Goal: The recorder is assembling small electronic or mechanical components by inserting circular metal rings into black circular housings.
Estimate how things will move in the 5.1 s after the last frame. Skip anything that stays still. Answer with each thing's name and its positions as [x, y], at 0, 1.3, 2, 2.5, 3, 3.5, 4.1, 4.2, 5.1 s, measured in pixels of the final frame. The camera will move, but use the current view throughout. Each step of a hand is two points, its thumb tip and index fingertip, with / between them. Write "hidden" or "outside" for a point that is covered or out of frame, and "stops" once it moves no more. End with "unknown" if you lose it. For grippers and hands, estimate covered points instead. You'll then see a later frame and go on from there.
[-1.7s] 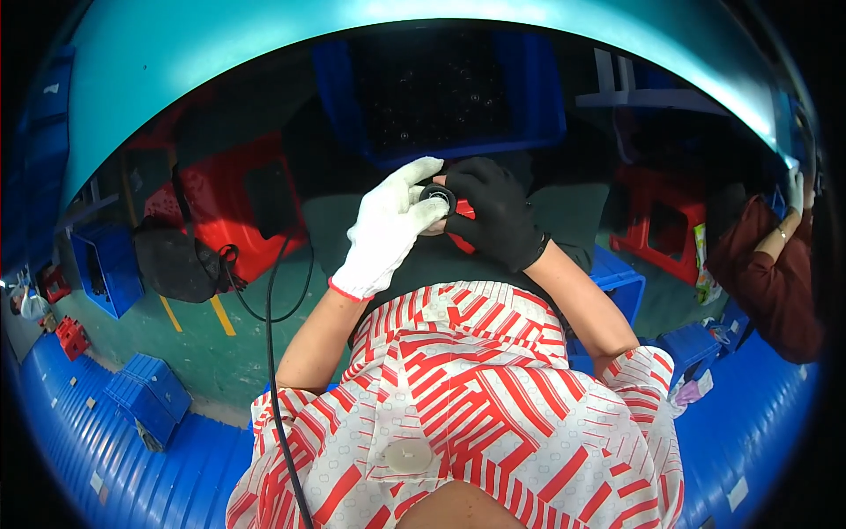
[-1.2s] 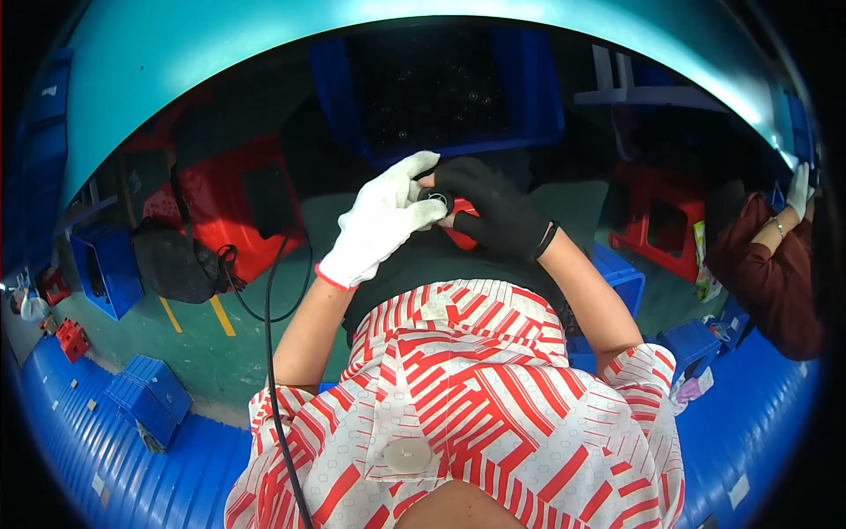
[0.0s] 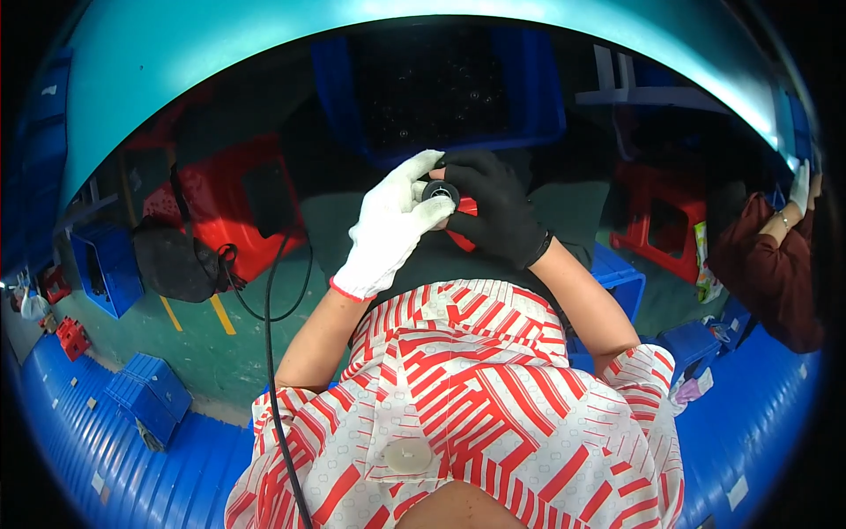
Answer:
black circular housing with metal ring: [440, 197] [446, 189] [386, 147] hidden hidden hidden hidden hidden hidden
black circular housing: hidden hidden hidden hidden hidden [458, 177] [433, 178] [423, 183] [399, 169]
left hand: [450, 199]/[435, 156] [445, 213]/[438, 156] [395, 174]/[388, 147] [406, 160]/[399, 136] [414, 174]/[408, 147] [472, 210]/[451, 130] [447, 217]/[416, 147] [442, 214]/[422, 150] [384, 180]/[405, 135]
right hand: [439, 217]/[439, 174] [474, 158]/[428, 186] [485, 132]/[476, 120] unknown

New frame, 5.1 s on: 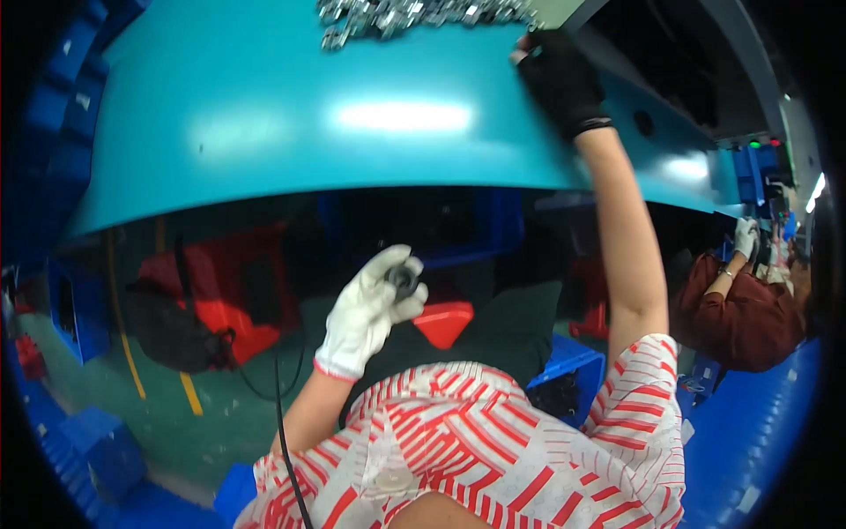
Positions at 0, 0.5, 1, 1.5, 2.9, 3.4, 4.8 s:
black circular housing: [402, 279] [410, 289] [421, 291] [429, 294] [422, 302] [417, 306] [414, 311]
shiny metal ring: hidden hidden [534, 100] [436, 296] [424, 307] [420, 308] [414, 310]
left hand: [393, 287]/[406, 252] [399, 299]/[417, 255] [421, 307]/[423, 262] [426, 303]/[432, 270] [438, 316]/[427, 269] [433, 312]/[428, 280] [426, 314]/[419, 294]
right hand: [519, 54]/[528, 43] [524, 80]/[531, 72] [536, 120]/[538, 97] [440, 310]/[442, 290] [436, 307]/[428, 287] [433, 310]/[425, 292] [423, 325]/[422, 299]

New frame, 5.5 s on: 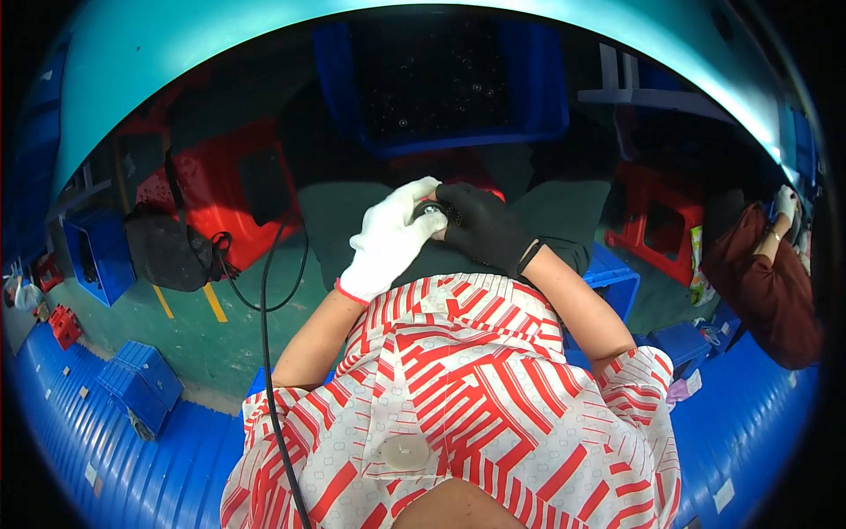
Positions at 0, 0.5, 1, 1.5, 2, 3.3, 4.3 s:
black circular housing: [430, 212] [437, 206] [432, 203] [428, 210] [437, 201] [430, 205] [446, 192]
shiny metal ring: [431, 210] [437, 205] [432, 202] [430, 210] [437, 198] [431, 205] [442, 193]
left hand: [444, 218]/[438, 183] [443, 212]/[437, 181] [444, 205]/[440, 177] [440, 211]/[434, 175] [450, 203]/[437, 165] [442, 208]/[435, 172] [444, 213]/[431, 154]
right hand: [439, 232]/[435, 199] [441, 227]/[445, 191] [436, 227]/[441, 187] [441, 230]/[437, 198] [441, 224]/[441, 187] [437, 223]/[438, 193] [461, 190]/[439, 182]

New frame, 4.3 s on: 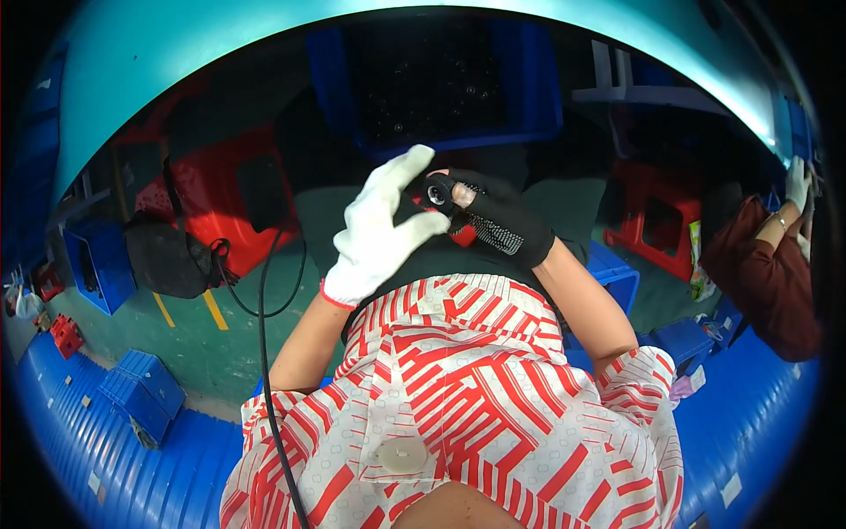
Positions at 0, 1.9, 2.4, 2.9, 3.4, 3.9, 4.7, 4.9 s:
black circular housing: [440, 193] [434, 143] hidden hidden hidden hidden hidden hidden
shiny metal ring: [436, 194] [435, 141] hidden hidden hidden hidden hidden hidden
black circular housing: [710, 13] [710, 13] [715, 15] [466, 149] [424, 183] [419, 188] stops
left hand: [439, 214]/[424, 155] [399, 179]/[409, 161] [405, 162]/[412, 149] [434, 163]/[447, 136] [413, 197]/[412, 167] [406, 193]/[401, 159] [411, 198]/[434, 180] [402, 194]/[428, 178]
right hand: [455, 190]/[433, 183] [440, 174]/[450, 123] [703, 15]/[711, 4] [486, 177]/[491, 114] [437, 216]/[430, 160] [431, 212]/[424, 163] [419, 225]/[417, 160] [420, 225]/[419, 158]

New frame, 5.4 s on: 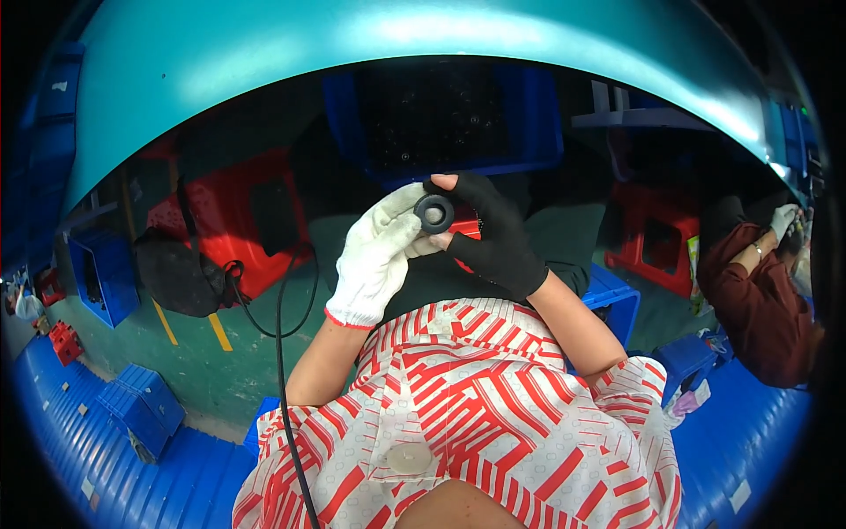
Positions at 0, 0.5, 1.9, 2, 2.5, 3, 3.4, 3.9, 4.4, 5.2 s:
black circular housing: [434, 214] [431, 210] [413, 199] [404, 203] [401, 185] [437, 210] [440, 215] [437, 222] [439, 216] [443, 239]
shiny metal ring: outside outside outside outside [397, 186] [444, 217] [443, 222] [440, 227] [440, 219] [443, 237]
left hand: [414, 216]/[423, 189] [420, 219]/[420, 185] [401, 205]/[407, 176] [394, 208]/[399, 180] [390, 195]/[393, 162] [451, 224]/[434, 185] [453, 236]/[437, 183] [447, 232]/[435, 204] [447, 228]/[437, 201] [447, 243]/[438, 206]
right hand: [441, 240]/[440, 184] [444, 235]/[440, 191] outside outside [425, 201]/[413, 171] [461, 231]/[460, 209] [457, 229]/[449, 202] [448, 232]/[446, 208] [447, 234]/[447, 202] [443, 252]/[442, 221]

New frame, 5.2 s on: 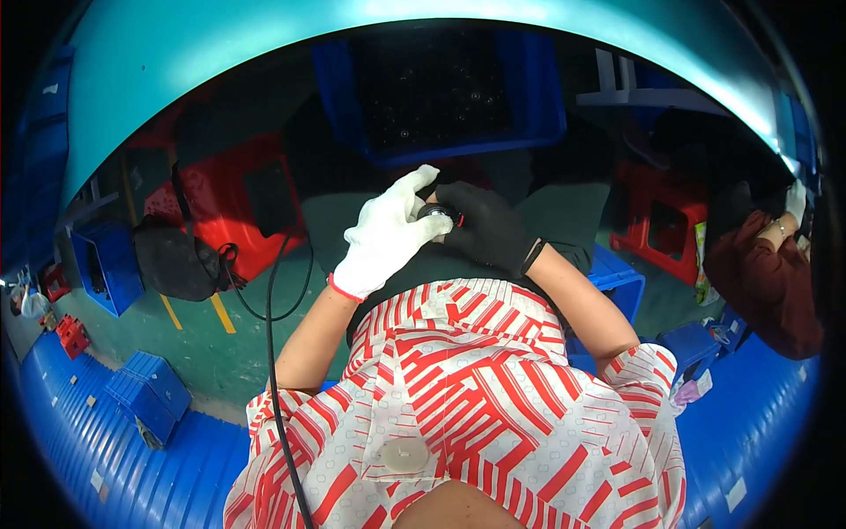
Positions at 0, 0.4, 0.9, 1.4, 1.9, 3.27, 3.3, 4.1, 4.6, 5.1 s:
left hand: [442, 220]/[433, 183] [441, 223]/[433, 191] [437, 214]/[432, 196] [442, 229]/[434, 201] [444, 227]/[438, 196] [433, 208]/[432, 189] [435, 209]/[433, 190] [444, 221]/[435, 189] [445, 214]/[443, 189] [441, 226]/[439, 198]

